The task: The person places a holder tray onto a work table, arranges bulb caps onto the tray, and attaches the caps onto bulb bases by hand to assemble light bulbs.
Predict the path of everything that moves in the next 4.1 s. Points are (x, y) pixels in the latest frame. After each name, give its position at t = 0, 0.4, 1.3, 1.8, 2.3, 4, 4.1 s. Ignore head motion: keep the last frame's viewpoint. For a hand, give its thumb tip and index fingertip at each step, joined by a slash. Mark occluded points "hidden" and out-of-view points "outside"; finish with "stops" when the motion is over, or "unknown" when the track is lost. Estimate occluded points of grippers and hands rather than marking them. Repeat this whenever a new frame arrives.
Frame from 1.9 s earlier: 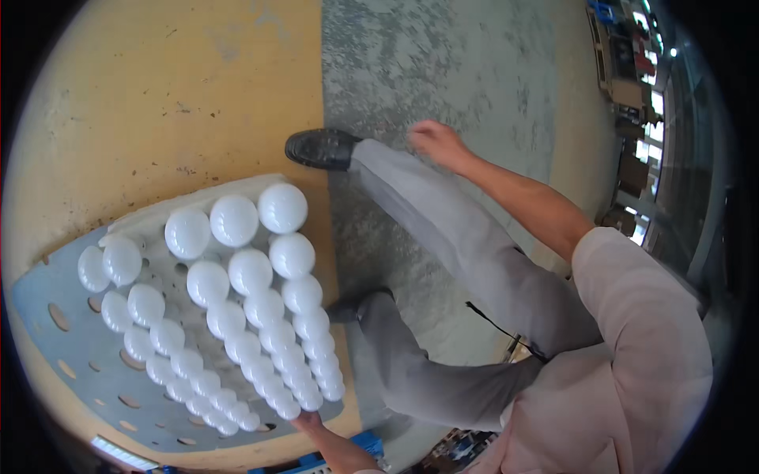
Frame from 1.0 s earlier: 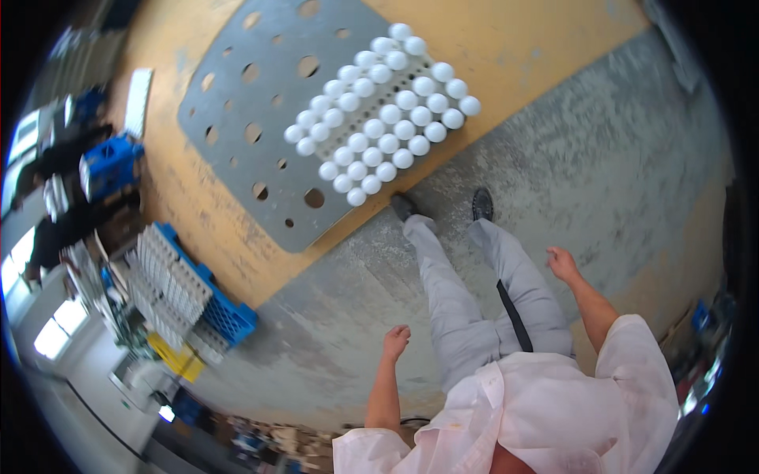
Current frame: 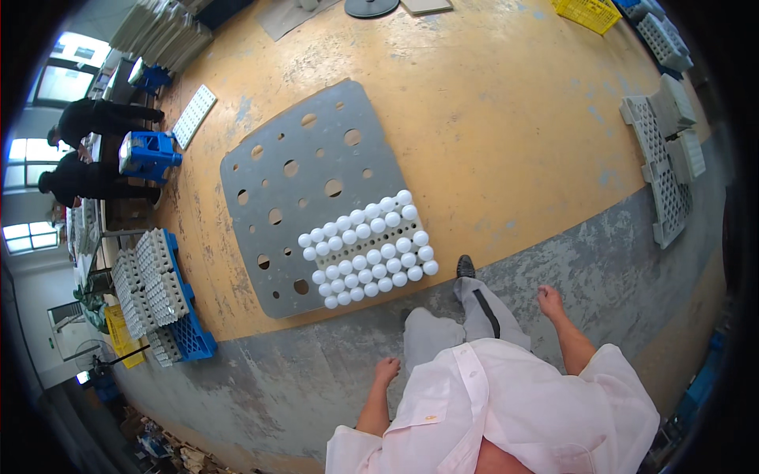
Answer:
white foam holder tray: (193, 116) (193, 116) (193, 116) (193, 116) (193, 116) (180, 91) (175, 87)
left hand: (398, 359)/(398, 360) (403, 296)/(404, 299) (337, 83)/(339, 92) (299, 71)/(300, 79) (224, 69)/(229, 74) (215, 59)/(220, 61) (213, 64)/(217, 67)
right hand: (542, 293)/(539, 289) (535, 233)/(532, 228) (436, 33)/(437, 36) outside (237, 24)/(239, 25) (190, 63)/(192, 64) (186, 57)/(188, 58)

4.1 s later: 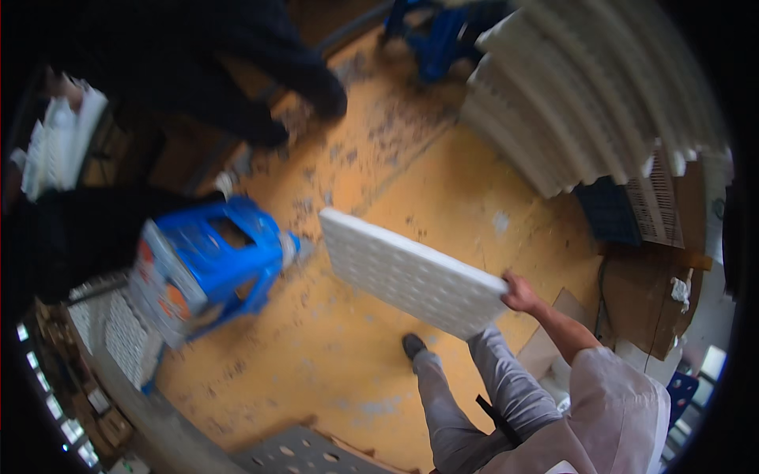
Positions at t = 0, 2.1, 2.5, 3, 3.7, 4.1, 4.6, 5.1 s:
left hand: (430, 456)/(427, 455) outside outside outside outside outside outside outside
right hand: (502, 297)/(501, 282) outside outside unknown

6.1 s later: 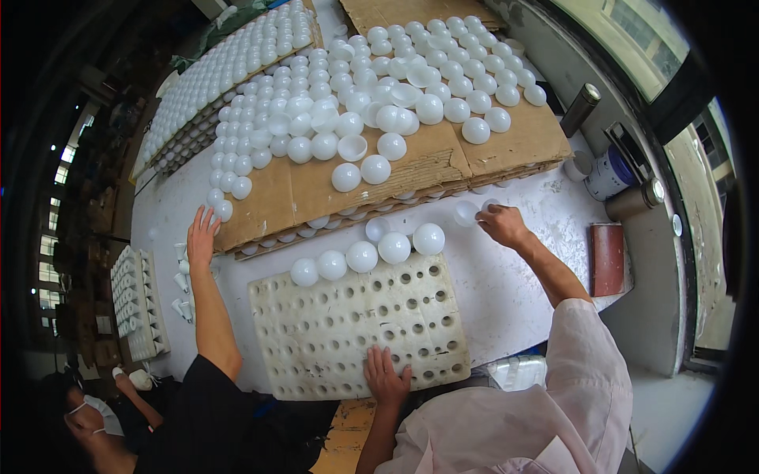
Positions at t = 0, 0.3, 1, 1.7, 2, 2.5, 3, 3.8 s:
white dome bulb cap: (466, 214) (439, 147) (418, 148) stops
white dome bulb cap: (491, 210) (469, 142) (443, 133) stops
white dome bulb cap: (377, 229) (377, 229) (385, 227) (487, 230) (528, 232) (514, 274) (406, 327) (432, 330)
white LED bulb base: hidden hidden hidden (223, 305) (223, 305) (208, 316) (362, 337) (379, 359)
left hand: (407, 369)/(384, 350) (409, 366)/(387, 348) (415, 365)/(393, 348) (282, 340)/(269, 334) (235, 320)/(220, 312) (225, 314)/(220, 318) (390, 334)/(383, 321) (395, 363)/(386, 341)
right hand: (482, 224)/(480, 219) (462, 162)/(453, 150) (400, 224)/(396, 229) (468, 219)/(475, 219) (533, 232)/(535, 225) (530, 275)/(529, 240) (422, 324)/(403, 305) (427, 361)/(418, 307)

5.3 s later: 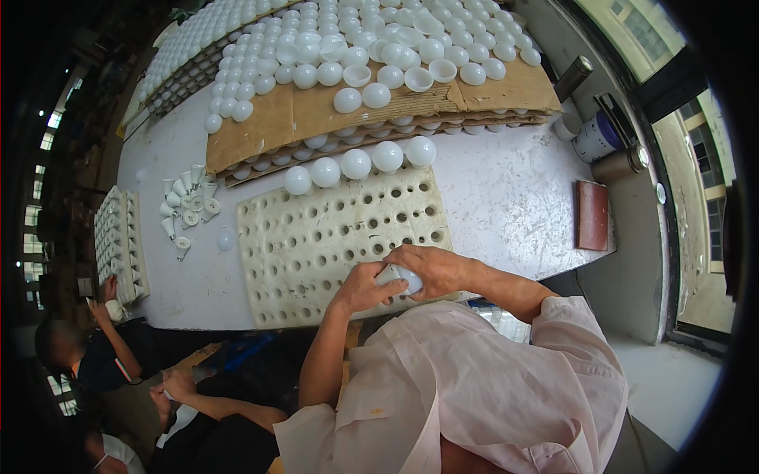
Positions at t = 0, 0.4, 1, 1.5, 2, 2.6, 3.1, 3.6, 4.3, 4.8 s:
white dome bulb cap: (419, 79) (419, 79) (419, 79) (419, 79) (419, 79) (419, 79) (478, 149) (497, 220) (475, 224) (459, 258)
white dome bulb cap: (408, 278) (413, 284) (425, 280) (421, 235) (422, 181) (427, 175) stops
white LED bulb base: (387, 277) (395, 281) (414, 283) (411, 260) hidden hidden hidden hidden hidden hidden
white LED bulb base: hidden hidden hidden hidden hidden hidden (216, 207) (219, 222) (365, 247) (422, 267)
left hand: (406, 285)/(398, 280) (409, 287)/(403, 275) (423, 280)/(421, 285) (393, 240)/(420, 252) (386, 263)/(392, 263) (328, 253)/(330, 249) (221, 226)/(204, 214) (226, 229)/(213, 227) (374, 270)/(385, 244) (429, 291)/(427, 273)
right hand: (414, 294)/(388, 260) (408, 296)/(389, 270) (416, 300)/(413, 275) (413, 253)/(418, 217) (413, 196)/(423, 159) (442, 117)/(438, 95) (483, 152)/(484, 149) (500, 208)/(516, 215) (474, 246)/(465, 207) (449, 292)/(441, 243)

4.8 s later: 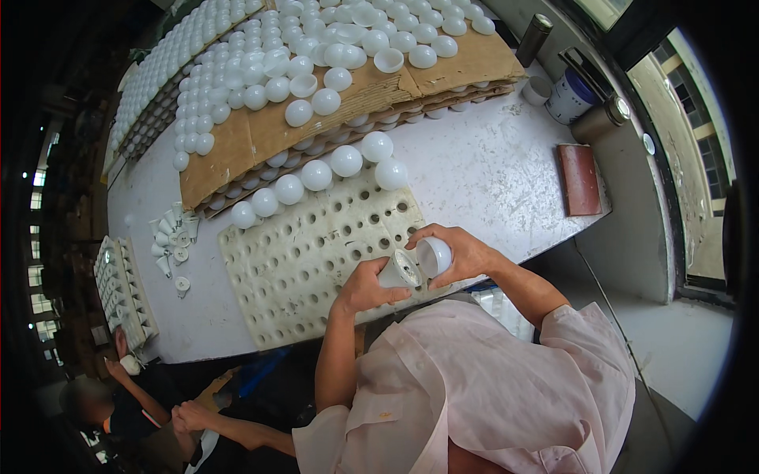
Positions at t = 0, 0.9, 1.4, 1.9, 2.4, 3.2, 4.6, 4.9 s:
white dome bulb cap: (433, 256) (424, 278) (418, 262) (357, 192) stops
white dome bulb cap: (389, 60) (389, 60) (389, 60) (389, 60) (391, 62) (473, 196) (397, 224) (411, 256)
white LED bulb base: hidden hidden hidden hidden hidden hidden (349, 261) (381, 272)
left hand: (409, 294)/(406, 275) (418, 295)/(411, 284) (406, 273)/(411, 276) (383, 269)/(383, 264) (359, 285)/(361, 280) (214, 234)/(209, 231) (354, 280)/(357, 257) (389, 291)/(387, 277)
right hand: (430, 291)/(413, 243) (415, 297)/(398, 265) (414, 287)/(400, 254) (365, 210)/(347, 177) (401, 77)/(395, 54) (480, 177)/(484, 180) (398, 252)/(388, 197) (415, 285)/(390, 239)

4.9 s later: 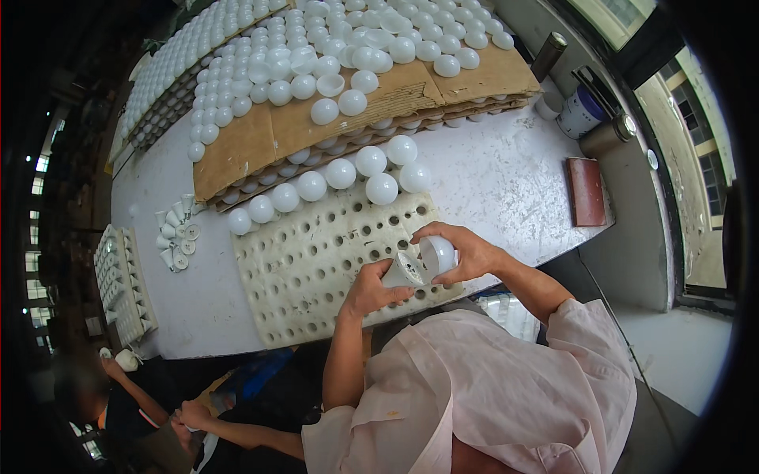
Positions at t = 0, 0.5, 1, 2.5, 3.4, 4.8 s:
white dome bulb cap: (436, 256) (444, 278) (438, 291) (353, 197) stops
white LED bulb base: (403, 271) (416, 283) (416, 291) hidden hidden hidden
white dome bulb cap: (352, 102) (352, 102) (352, 102) (352, 102) (360, 107) (370, 99)
left hand: (412, 290)/(408, 277) (427, 300)/(421, 286) (431, 302)/(426, 294) (383, 271)/(390, 270) (355, 245)/(355, 239) (212, 221)/(205, 210)
right hand: (437, 284)/(416, 238) (445, 299)/(419, 260) (426, 303)/(414, 270) (367, 214)/(346, 182) (364, 120)/(359, 91) (371, 112)/(378, 89)

